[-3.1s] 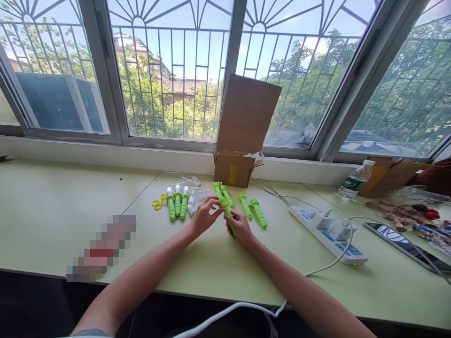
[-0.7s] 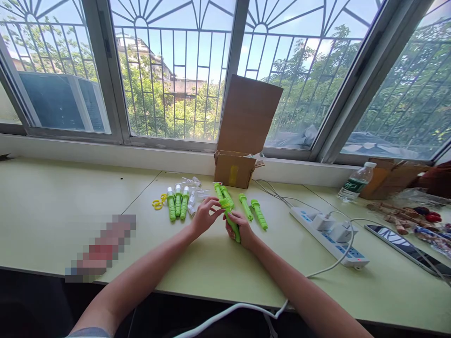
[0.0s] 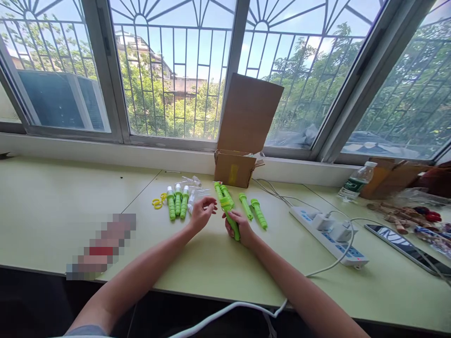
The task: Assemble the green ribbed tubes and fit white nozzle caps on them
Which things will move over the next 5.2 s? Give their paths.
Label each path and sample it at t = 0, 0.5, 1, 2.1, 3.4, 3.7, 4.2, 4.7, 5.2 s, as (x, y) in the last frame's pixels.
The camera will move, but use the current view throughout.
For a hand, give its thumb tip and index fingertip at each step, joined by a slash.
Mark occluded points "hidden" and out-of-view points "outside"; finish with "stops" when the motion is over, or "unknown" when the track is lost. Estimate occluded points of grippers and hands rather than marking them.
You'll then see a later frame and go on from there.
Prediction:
left hand: (215, 204)/(217, 202) (217, 203)/(216, 204) (219, 205)/(217, 206) (218, 205)/(217, 206) (219, 206)/(217, 208) (218, 208)/(215, 210) (218, 218)/(214, 212) (217, 220)/(212, 213) (217, 220)/(216, 212)

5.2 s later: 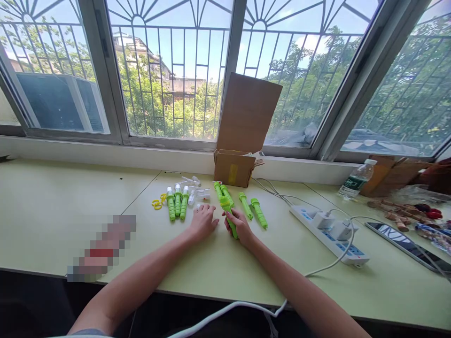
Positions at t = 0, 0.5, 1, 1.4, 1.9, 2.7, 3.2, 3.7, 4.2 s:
left hand: (217, 221)/(216, 212) (214, 214)/(214, 210) (205, 215)/(207, 209) (206, 213)/(208, 207) (210, 208)/(210, 204) (211, 203)/(207, 199) (210, 199)/(206, 193) (207, 196)/(203, 191) (207, 196)/(203, 191)

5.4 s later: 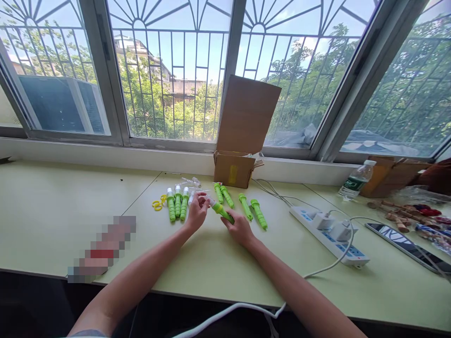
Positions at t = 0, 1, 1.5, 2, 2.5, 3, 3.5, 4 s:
left hand: (210, 200)/(207, 197) (216, 204)/(208, 198) (215, 204)/(207, 196) (216, 203)/(209, 195) (206, 204)/(205, 197) (206, 212)/(205, 201) (209, 215)/(209, 204) (204, 217)/(215, 207)

